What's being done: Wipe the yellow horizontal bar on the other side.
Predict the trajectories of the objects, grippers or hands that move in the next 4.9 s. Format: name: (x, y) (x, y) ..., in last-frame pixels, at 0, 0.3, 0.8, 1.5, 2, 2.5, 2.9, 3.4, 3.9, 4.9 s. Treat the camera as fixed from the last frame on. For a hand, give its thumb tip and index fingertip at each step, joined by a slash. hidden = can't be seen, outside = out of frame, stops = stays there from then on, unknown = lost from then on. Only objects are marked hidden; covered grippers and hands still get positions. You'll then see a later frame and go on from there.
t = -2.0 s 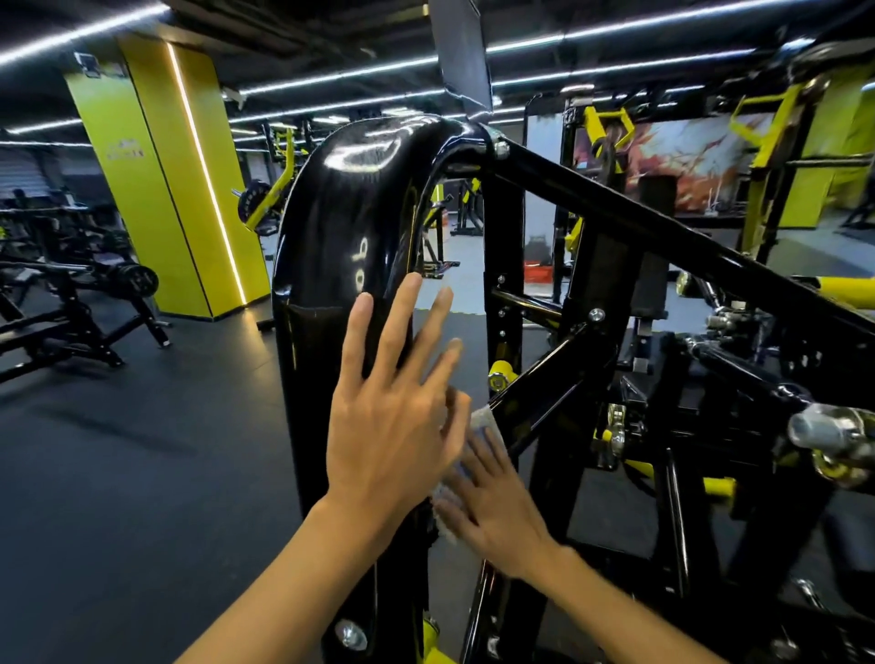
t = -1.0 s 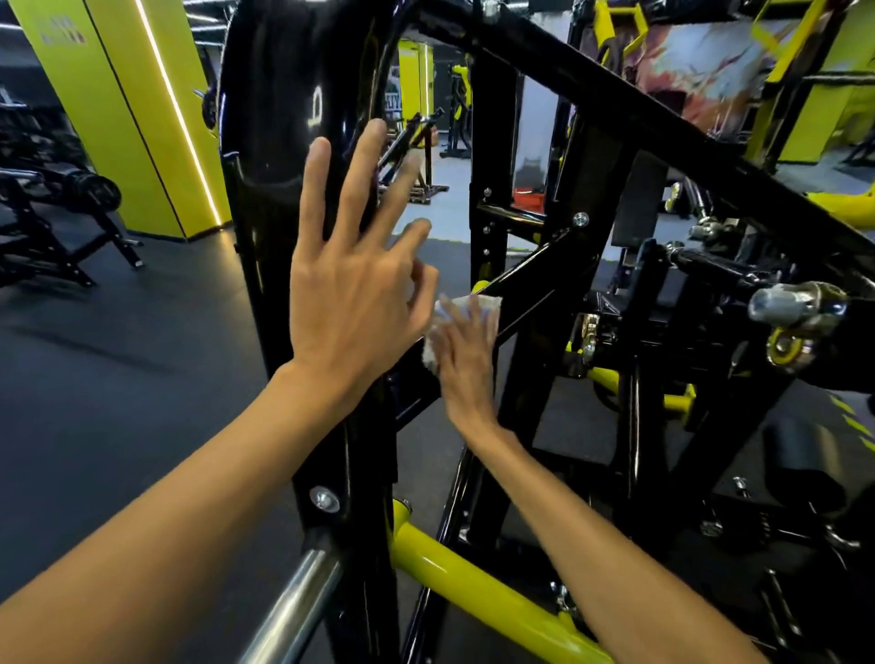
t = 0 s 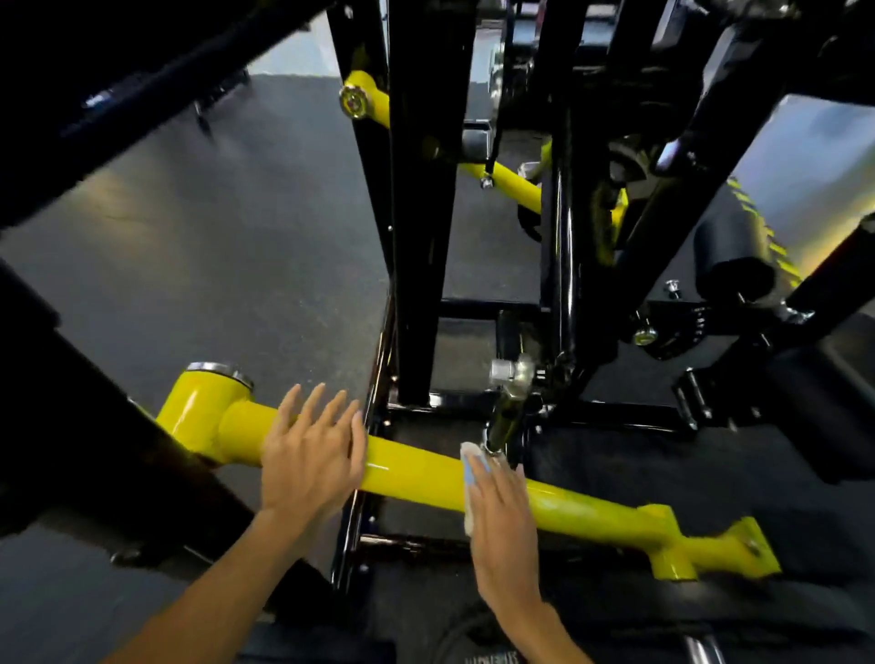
white and blue cleaning cloth: (483, 479) (410, 455) (536, 501) (453, 482) (594, 503) (480, 485) (557, 502) (563, 506) (481, 491) (520, 493)
left hand: (354, 412)/(346, 407) (350, 410)/(347, 404) (415, 424)/(387, 453) (413, 427)/(400, 427) (414, 427)/(398, 438) (413, 426)/(397, 439) (412, 426)/(394, 441) (411, 425)/(393, 442) (413, 426)/(392, 443) (410, 423)/(391, 450)
right hand: (475, 490)/(466, 450) (397, 466)/(394, 426) (531, 510)/(531, 474) (442, 486)/(446, 445) (597, 499)/(582, 487) (465, 493)/(479, 459) (558, 501)/(550, 479) (561, 505)/(560, 482) (475, 502)/(481, 464) (517, 489)/(538, 474)

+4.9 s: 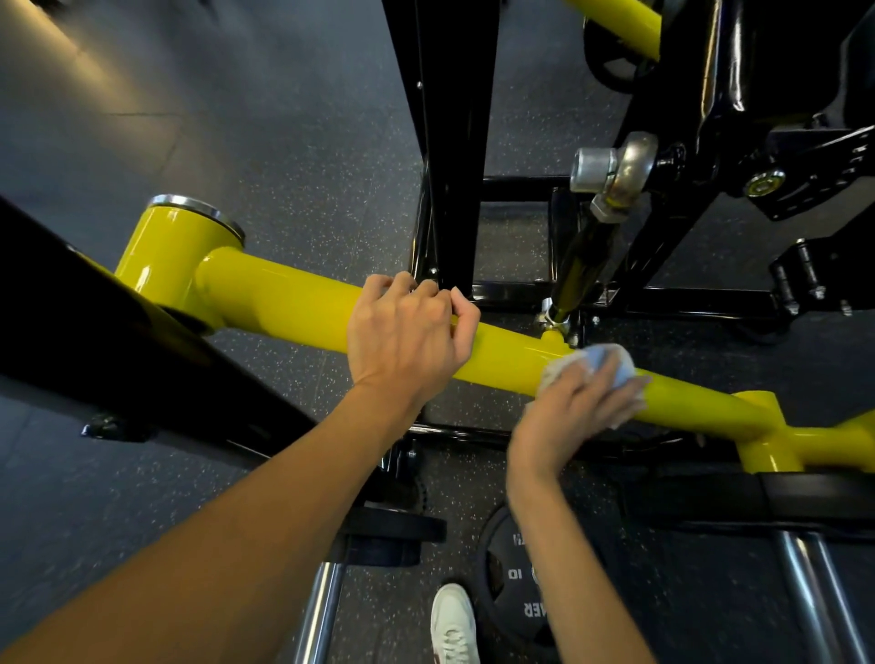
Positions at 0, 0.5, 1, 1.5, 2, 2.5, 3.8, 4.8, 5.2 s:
white and blue cleaning cloth: (591, 371) (681, 380) (676, 383) (535, 359) (704, 378) (562, 363) (585, 375) hidden hidden
left hand: (450, 281)/(427, 319) (453, 284)/(432, 311) (460, 286)/(452, 275) (467, 288)/(462, 227) (464, 287)/(463, 233) (459, 285)/(461, 236) (455, 290)/(455, 241) (446, 291)/(445, 253) unknown
right hand: (590, 366)/(615, 350) (686, 374)/(699, 369) (685, 384)/(690, 374) (520, 363)/(530, 329) (712, 386)/(702, 385) (541, 361)/(554, 336) (577, 385)/(587, 347) unknown

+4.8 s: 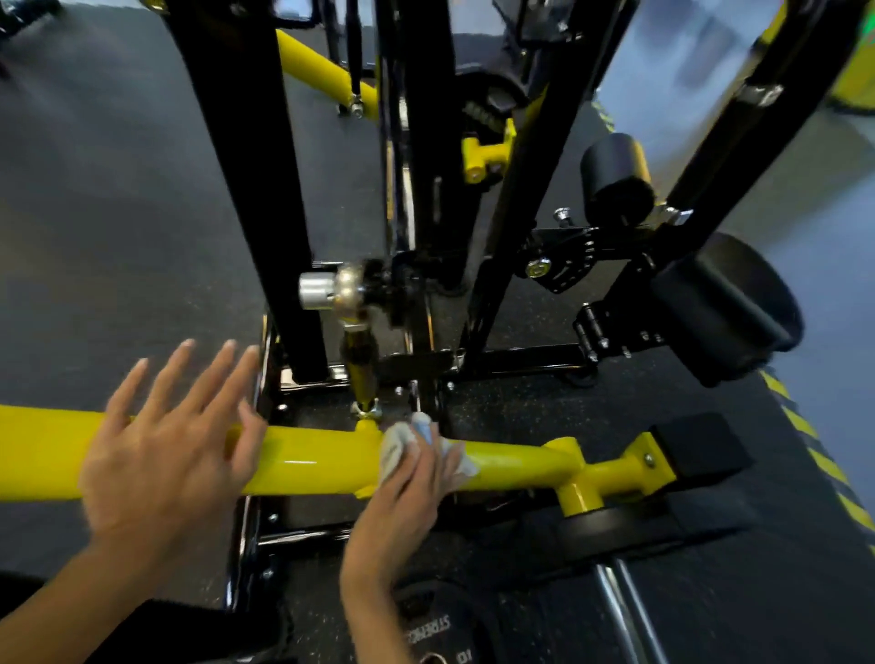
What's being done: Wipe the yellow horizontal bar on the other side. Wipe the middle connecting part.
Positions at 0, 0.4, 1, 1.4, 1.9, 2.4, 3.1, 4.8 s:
white and blue cleaning cloth: hidden hidden (427, 155) (393, 28) outside outside (401, 126) hidden

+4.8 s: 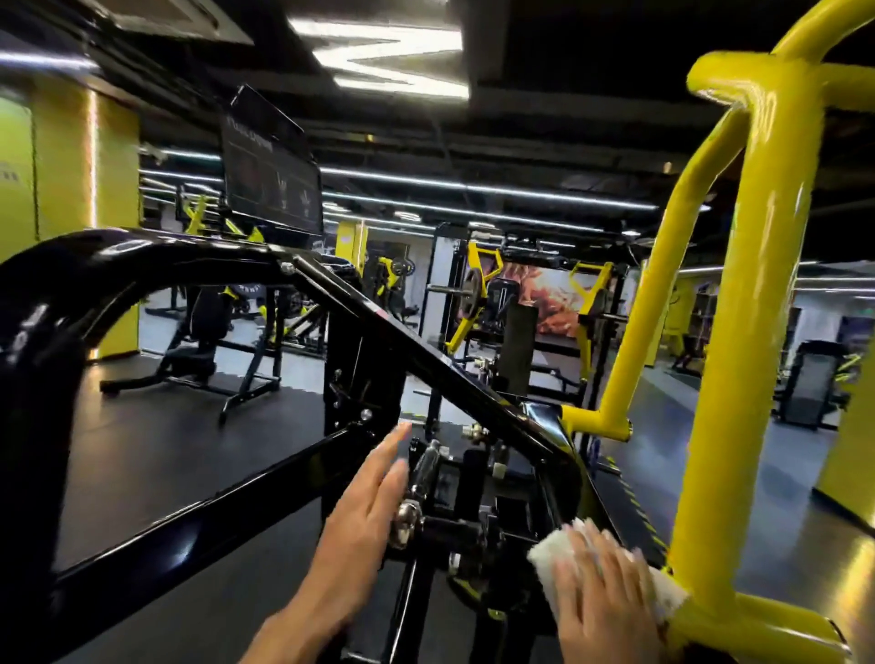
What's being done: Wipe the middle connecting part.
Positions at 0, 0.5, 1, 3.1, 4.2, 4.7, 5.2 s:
white and blue cleaning cloth: (596, 572) (601, 563) (534, 542) hidden hidden hidden hidden
left hand: (418, 451)/(421, 408) (467, 470)/(449, 423) (457, 463)/(448, 422) unknown
right hand: (569, 553)/(568, 527) (606, 565)/(604, 530) (530, 535)/(528, 541) unknown

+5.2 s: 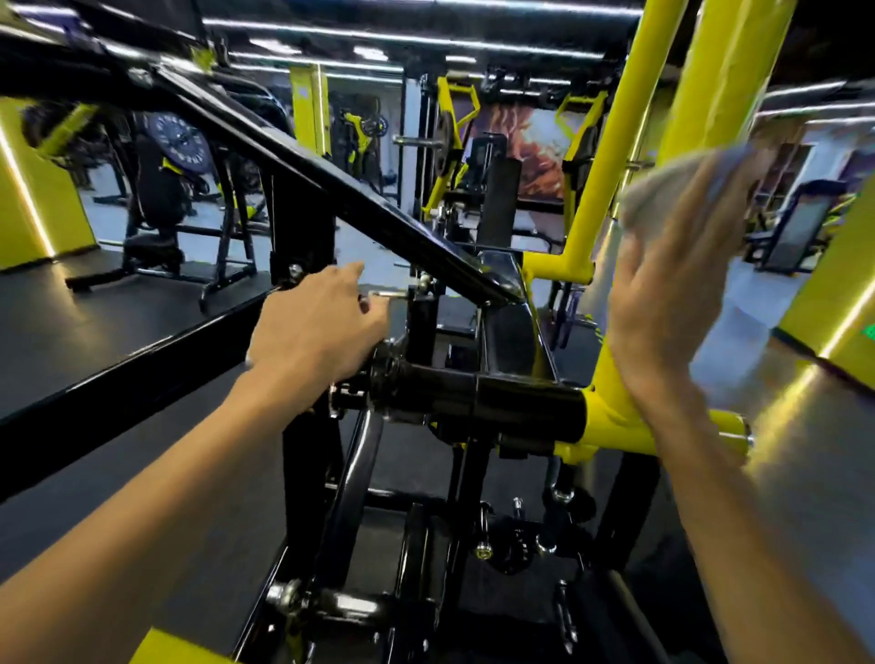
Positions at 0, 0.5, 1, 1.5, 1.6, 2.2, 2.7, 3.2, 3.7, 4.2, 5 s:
white and blue cleaning cloth: hidden (667, 262) outside (649, 290) (675, 219) (676, 215) (691, 173) (667, 206) (672, 398) (667, 401) (656, 396)

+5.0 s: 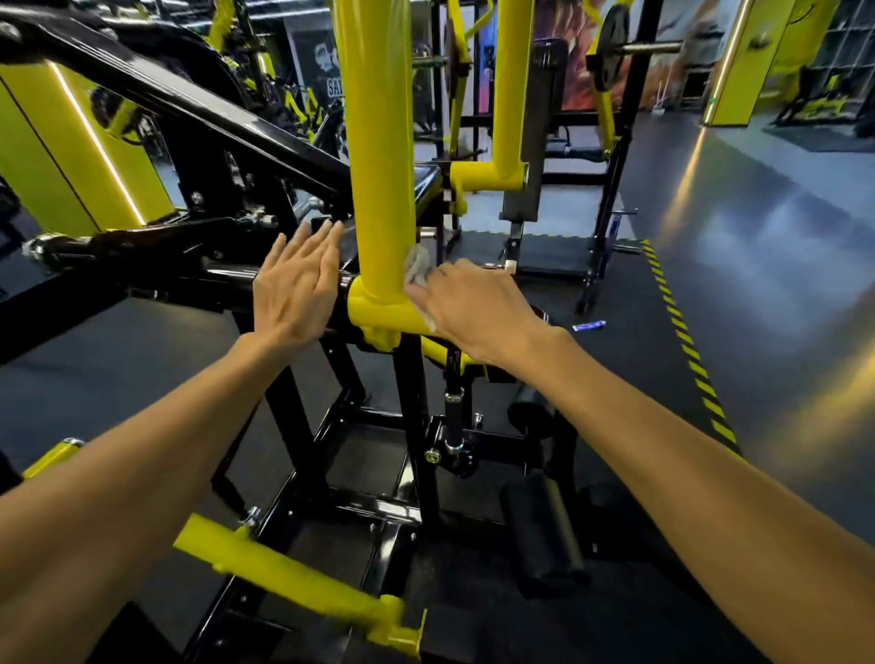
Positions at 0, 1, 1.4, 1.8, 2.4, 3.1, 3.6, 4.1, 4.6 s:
white and blue cleaning cloth: (421, 278) (451, 299) (493, 273) (366, 194) (386, 213) (330, 227) (401, 180) (367, 171) (237, 121)
left hand: (333, 249)/(338, 224) (354, 236)/(311, 198) (365, 238)/(345, 233) (308, 237)/(324, 246) (407, 181)/(384, 101) (416, 182)/(410, 86) (436, 231)/(440, 162) (417, 208)/(370, 158) (398, 233)/(352, 193)
right hand: (435, 293)/(410, 270) (465, 310)/(449, 292) (484, 255)/(496, 303) (374, 198)/(348, 206) (396, 215)/(355, 208) (342, 265)/(305, 256) (410, 191)/(386, 176) (382, 174)/(344, 158) (234, 133)/(217, 102)

